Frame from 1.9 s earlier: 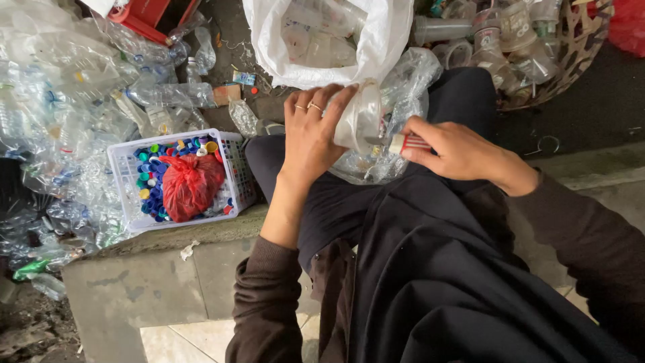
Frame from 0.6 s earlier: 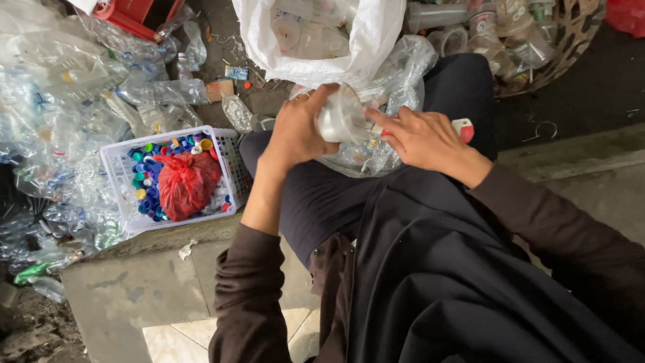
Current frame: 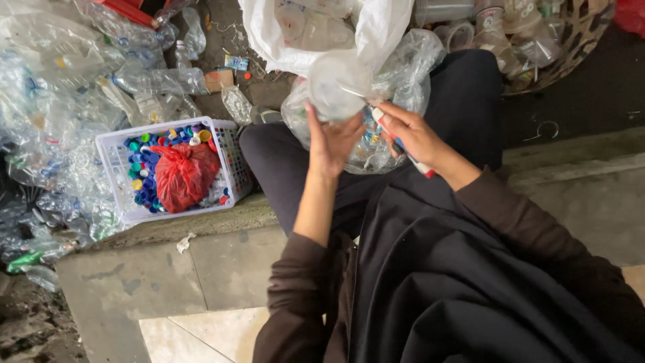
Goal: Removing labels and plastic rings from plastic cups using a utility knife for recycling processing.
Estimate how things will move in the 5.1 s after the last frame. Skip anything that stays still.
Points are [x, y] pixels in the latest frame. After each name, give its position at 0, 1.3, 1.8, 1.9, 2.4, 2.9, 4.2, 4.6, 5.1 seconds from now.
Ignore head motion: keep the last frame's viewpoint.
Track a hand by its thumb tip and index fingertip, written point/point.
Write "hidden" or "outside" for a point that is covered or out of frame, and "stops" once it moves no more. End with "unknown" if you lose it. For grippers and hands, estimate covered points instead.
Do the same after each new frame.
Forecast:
clear plastic cup with white label: [338, 88] [311, 114] [318, 118] [319, 117] [314, 115] [315, 102] [322, 117] [302, 120] [311, 112]
red and white utility knife: [400, 140] [378, 149] [396, 138] [397, 141] [383, 146] [386, 146] [397, 137] [403, 129] [404, 150]
left hand: [301, 98]/[334, 116] [311, 99]/[324, 103] [313, 100]/[333, 113] [314, 101]/[334, 114] [328, 148]/[329, 117] [324, 106]/[342, 97] [316, 96]/[333, 116] [307, 101]/[318, 118] [301, 99]/[323, 111]
right hand: [385, 118]/[373, 101] [362, 151]/[355, 137] [369, 140]/[356, 114] [368, 142]/[356, 123] [369, 144]/[352, 127] [361, 150]/[352, 113] [364, 132]/[352, 110] [377, 117]/[366, 94] [375, 120]/[373, 131]

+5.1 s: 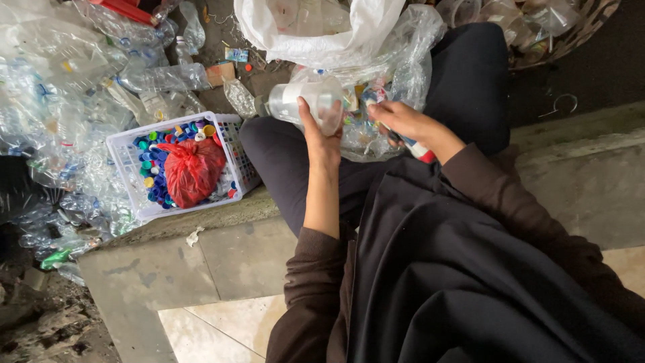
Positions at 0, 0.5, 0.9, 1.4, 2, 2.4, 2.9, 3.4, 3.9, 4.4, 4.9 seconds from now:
clear plastic cup with white label: [305, 105] [357, 95] [364, 118] [357, 120] [367, 120] [353, 118] [354, 119] [350, 115] [350, 117] [351, 114] [344, 112]
red and white utility knife: [405, 138] [402, 105] [391, 122] [389, 125] [392, 112] [386, 123] [387, 115] [384, 121] [389, 120] [386, 113] [383, 124]
left hand: [292, 94]/[319, 103] [339, 114]/[310, 99] [352, 114]/[353, 105] [341, 119]/[345, 113] [350, 115]/[353, 111] [344, 115]/[345, 111] [353, 126]/[357, 116] [346, 115]/[345, 110] [349, 113]/[345, 115] [355, 125]/[353, 124] [342, 119]/[341, 111]
right hand: [373, 109]/[372, 120] [378, 94]/[386, 90] [372, 102]/[371, 97] [359, 125]/[352, 99] [371, 101]/[364, 85] [359, 123]/[350, 101] [359, 99]/[353, 84] [361, 121]/[364, 111] [364, 116]/[367, 107] [358, 101]/[363, 98] [357, 127]/[359, 116]

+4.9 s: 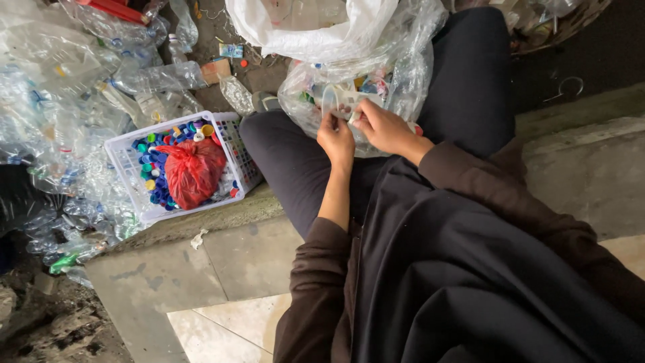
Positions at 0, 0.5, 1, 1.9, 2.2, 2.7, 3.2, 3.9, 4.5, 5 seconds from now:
clear plastic cup with white label: [344, 111] [348, 112] [347, 113] [359, 112] [354, 112] [348, 115] [341, 112] [356, 113] [338, 110] [343, 110]
red and white utility knife: [383, 122] [386, 118] [387, 123] [393, 115] [390, 119] [379, 124] [388, 119] [392, 118] [390, 109] [387, 121]
left hand: [342, 117]/[340, 109] [345, 117]/[345, 111] [342, 117]/[342, 112] [355, 117]/[348, 107] [344, 118]/[342, 109] [343, 121]/[341, 113] [345, 115]/[342, 116] stops
right hand: [357, 126]/[359, 115] [352, 118]/[360, 108] [359, 123]/[362, 111] [367, 110]/[355, 89] [359, 120]/[352, 96] [347, 116]/[345, 100] [364, 109]/[360, 102] [366, 114]/[369, 107] [367, 95]/[371, 95] [361, 120]/[362, 109]

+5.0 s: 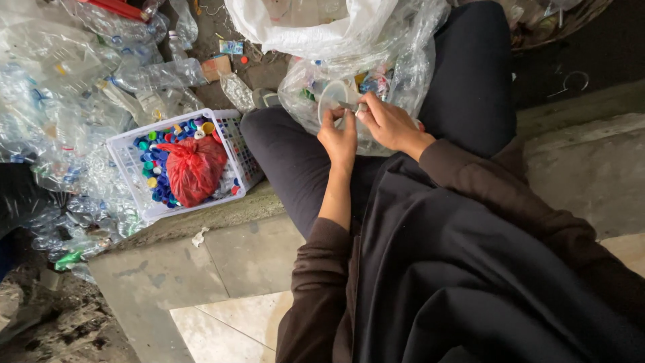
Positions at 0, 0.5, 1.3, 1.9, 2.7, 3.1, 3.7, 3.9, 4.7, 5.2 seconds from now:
clear plastic cup with white label: [343, 106] [345, 111] [346, 112] [357, 117] [349, 116] [339, 112] [348, 113] [348, 114] [350, 111] [361, 118]
red and white utility knife: [386, 117] [385, 118] [382, 122] [387, 110] [385, 119] [385, 114] [386, 120] [384, 119] [388, 119] [393, 104]
left hand: [349, 113]/[345, 113] [344, 114]/[343, 118] [344, 119]/[344, 115] [356, 121]/[357, 116] [346, 117]/[345, 110] [360, 120]/[355, 114] [345, 115]/[347, 111] [345, 117]/[348, 114] [346, 119]/[344, 109] [361, 124]/[366, 116]
right hand: [360, 116]/[361, 105] [354, 116]/[359, 106] [354, 121]/[357, 113] [365, 100]/[372, 94] [357, 115]/[362, 108] [358, 98]/[359, 101] [358, 117]/[363, 110] [354, 115]/[360, 109] [364, 115]/[366, 110] [370, 91]/[373, 87]

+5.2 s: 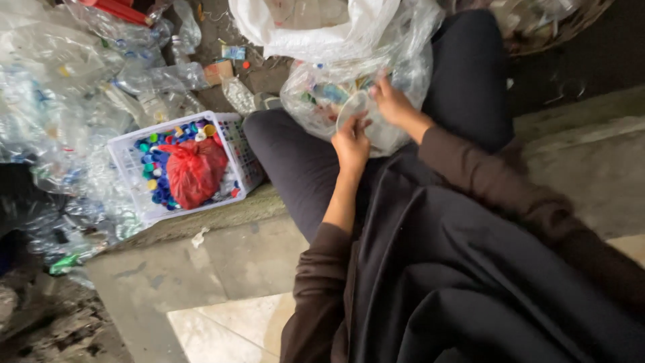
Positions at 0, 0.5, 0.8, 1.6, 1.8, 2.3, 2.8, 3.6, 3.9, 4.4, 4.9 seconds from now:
clear plastic cup with white label: [363, 118] [350, 112] [351, 114] [350, 110] [351, 112] [357, 112] [347, 111] [332, 109] [331, 112] [341, 112] [345, 114]
red and white utility knife: [394, 105] [388, 118] [387, 120] [390, 119] [390, 118] [396, 104] [390, 123] [391, 121] [393, 123] [416, 118] [419, 100]
left hand: [362, 124]/[368, 116] [348, 114]/[350, 106] [350, 118]/[351, 110] [349, 115]/[346, 108] [350, 116]/[351, 109] [358, 121]/[360, 115] [345, 121]/[343, 109] [348, 122]/[349, 120] [345, 122]/[348, 124] [354, 126]/[357, 130] [357, 129]/[358, 133]
right hand: [372, 91]/[375, 88] [366, 109]/[367, 108] [361, 115]/[366, 109] [364, 116]/[368, 110] [366, 113]/[370, 107] [374, 89]/[376, 92] [361, 125]/[365, 115] [363, 121]/[368, 111] [360, 121]/[369, 115] [371, 123]/[381, 109] [379, 105]/[387, 85]

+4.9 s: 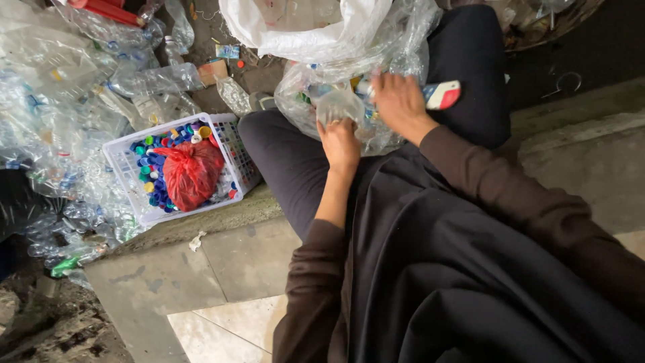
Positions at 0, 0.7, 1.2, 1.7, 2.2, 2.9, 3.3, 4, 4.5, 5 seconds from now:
clear plastic cup with white label: [339, 111] [300, 8] outside outside outside outside [323, 7] [341, 34] [326, 42] [329, 44]
red and white utility knife: [413, 95] [441, 53] hidden hidden hidden [396, 16] [362, 26] [372, 43] [360, 38] [412, 25]
left hand: [352, 126]/[353, 130] [286, 23]/[258, 11] outside [643, 158]/[622, 85] [431, 104]/[417, 92] [310, 55]/[313, 70] [319, 44]/[324, 33] [293, 65]/[294, 58] [300, 69]/[299, 75] [295, 23]/[294, 20]
right hand: [373, 101]/[380, 81] [415, 25]/[425, 23] unknown

